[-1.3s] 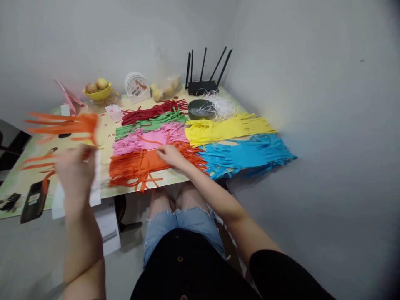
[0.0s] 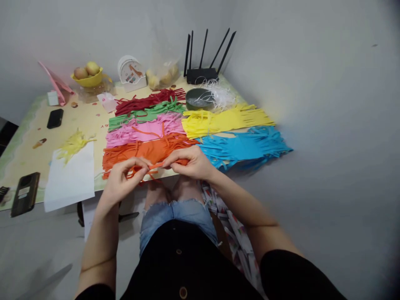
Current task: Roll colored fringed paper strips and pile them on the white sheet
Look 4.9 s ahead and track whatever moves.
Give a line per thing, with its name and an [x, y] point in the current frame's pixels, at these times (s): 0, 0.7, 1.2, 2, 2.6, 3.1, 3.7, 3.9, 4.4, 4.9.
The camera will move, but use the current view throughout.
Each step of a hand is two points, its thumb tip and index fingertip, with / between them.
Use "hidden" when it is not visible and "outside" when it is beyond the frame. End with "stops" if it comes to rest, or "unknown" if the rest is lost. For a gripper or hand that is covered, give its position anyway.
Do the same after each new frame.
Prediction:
orange fringed paper strip: [156, 166] [170, 167] [168, 151] [171, 161] [156, 137] [147, 147] [146, 167] [147, 169] [147, 171] [127, 180]
left hand: [150, 169]/[153, 169] [153, 172]/[163, 168] [156, 156]/[158, 152] [151, 159]/[152, 165] [145, 141]/[145, 140] [150, 149]/[151, 149] [146, 161]/[148, 160] [148, 163]/[150, 162] [148, 163]/[145, 164] [137, 170]/[135, 167]
right hand: [170, 165]/[161, 169] [162, 162]/[160, 173] [162, 154]/[159, 158] [189, 95]/[192, 96] [168, 107]/[166, 106] [153, 149]/[154, 148] [149, 160]/[151, 159] [151, 162]/[151, 160] [148, 164]/[147, 162] [133, 161]/[135, 165]

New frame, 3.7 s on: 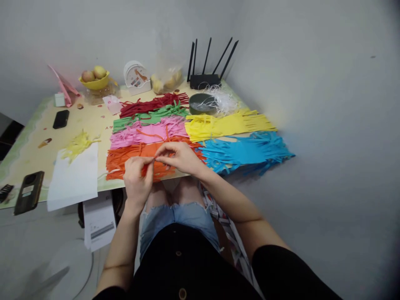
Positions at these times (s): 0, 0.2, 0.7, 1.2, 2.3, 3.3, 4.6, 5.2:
orange fringed paper strip: [154, 167] [155, 168] [155, 170] [139, 177] [44, 181] [51, 178] stops
orange fringed paper strip: hidden hidden hidden hidden [153, 156] [158, 153] [156, 151] [155, 148]
left hand: [152, 162]/[154, 161] [154, 164]/[156, 162] [154, 164]/[150, 165] [142, 170]/[140, 167] [84, 175]/[84, 172] [151, 152]/[152, 152] [151, 151]/[154, 150] [149, 144]/[147, 146]
right hand: [155, 160]/[156, 160] [157, 162]/[157, 160] [154, 164]/[153, 163] [139, 161]/[141, 166] [164, 163]/[163, 161] [165, 149]/[165, 149] [163, 148]/[161, 148] [162, 140]/[164, 141]

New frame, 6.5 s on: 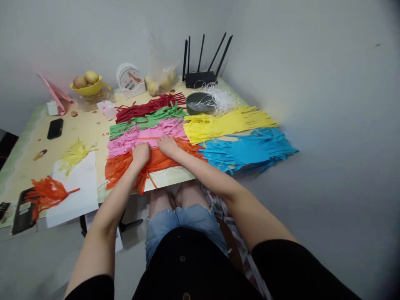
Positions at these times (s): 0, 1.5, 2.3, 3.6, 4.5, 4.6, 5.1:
orange fringed paper strip: [154, 151] hidden [160, 164] [166, 169] [160, 176] [165, 181] [162, 175]
right hand: [160, 143]/[159, 142] [154, 152]/[152, 152] [173, 168]/[163, 165] [167, 172]/[167, 174] [194, 96]/[194, 99] [192, 102]/[194, 101] [190, 95]/[189, 96]

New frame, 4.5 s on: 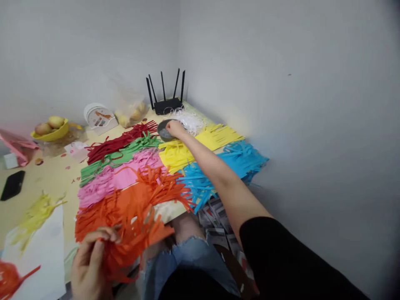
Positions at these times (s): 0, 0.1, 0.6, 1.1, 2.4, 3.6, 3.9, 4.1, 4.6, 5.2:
orange fringed paper strip: [131, 246] [140, 249] [138, 236] [138, 223] [137, 236] [133, 240] [135, 241] [135, 242] [133, 244] [134, 250]
left hand: [103, 238]/[105, 242] [112, 236]/[114, 242] [116, 222]/[117, 223] [124, 210]/[127, 209] [128, 222]/[130, 218] [131, 228]/[133, 229] [129, 227]/[131, 225] [129, 228]/[129, 226] [128, 230]/[127, 230] [126, 239]/[125, 236]
right hand: [164, 130]/[165, 131] [164, 133]/[166, 132] [160, 129]/[160, 129] [132, 192]/[131, 188] [127, 217]/[133, 213] [127, 228]/[132, 223] [124, 229]/[130, 223] [124, 231]/[131, 224] [123, 232]/[129, 225] [126, 237]/[126, 232]

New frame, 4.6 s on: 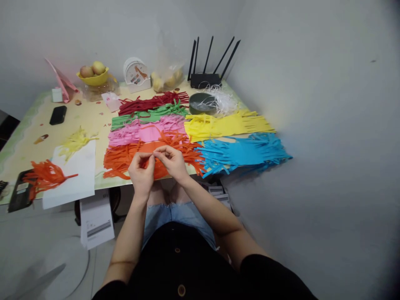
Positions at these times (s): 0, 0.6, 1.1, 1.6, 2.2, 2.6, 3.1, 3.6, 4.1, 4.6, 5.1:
orange fringed paper strip: [157, 166] [158, 168] [159, 170] [156, 173] [26, 166] hidden hidden hidden hidden hidden hidden
blue fringed paper strip: [245, 152] [245, 152] [245, 152] [245, 152] [245, 152] [245, 152] [247, 144] [257, 141] [254, 145] [256, 141] [255, 141]
left hand: [155, 155]/[153, 157] [154, 159]/[153, 158] [157, 160]/[154, 161] [152, 160]/[145, 162] [33, 162]/[40, 159] unknown
right hand: [153, 153]/[155, 154] [155, 157]/[154, 156] [156, 159]/[156, 163] [158, 153]/[159, 156] [172, 162]/[169, 159] [257, 154]/[250, 150] [261, 155]/[252, 151] [260, 151]/[256, 150] [262, 149]/[259, 150] [262, 148]/[260, 147] [263, 149]/[261, 147]

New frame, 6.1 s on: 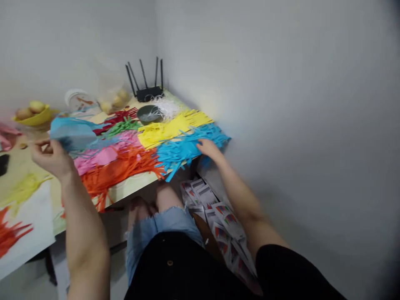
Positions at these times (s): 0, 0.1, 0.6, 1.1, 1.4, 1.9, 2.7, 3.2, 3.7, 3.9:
blue fringed paper strip: [75, 135] [67, 144] [94, 181] [96, 181] [91, 190] [98, 190] [87, 187] [95, 183] [93, 184] [97, 182]
left hand: [58, 139]/[65, 131] [52, 148]/[52, 147] [94, 189]/[92, 186] [84, 186]/[89, 180] [69, 215]/[82, 200] [102, 193]/[95, 199] [78, 194]/[85, 196] [92, 187]/[90, 188] [89, 188]/[93, 192] [94, 186]/[90, 184]
right hand: [199, 145]/[196, 145] [190, 142]/[188, 143] [110, 173]/[111, 173] [124, 167]/[113, 169] [124, 172]/[115, 180] [117, 193]/[102, 181] [121, 175]/[116, 180] [116, 174]/[117, 174] [113, 175]/[115, 176] [117, 173]/[110, 169]

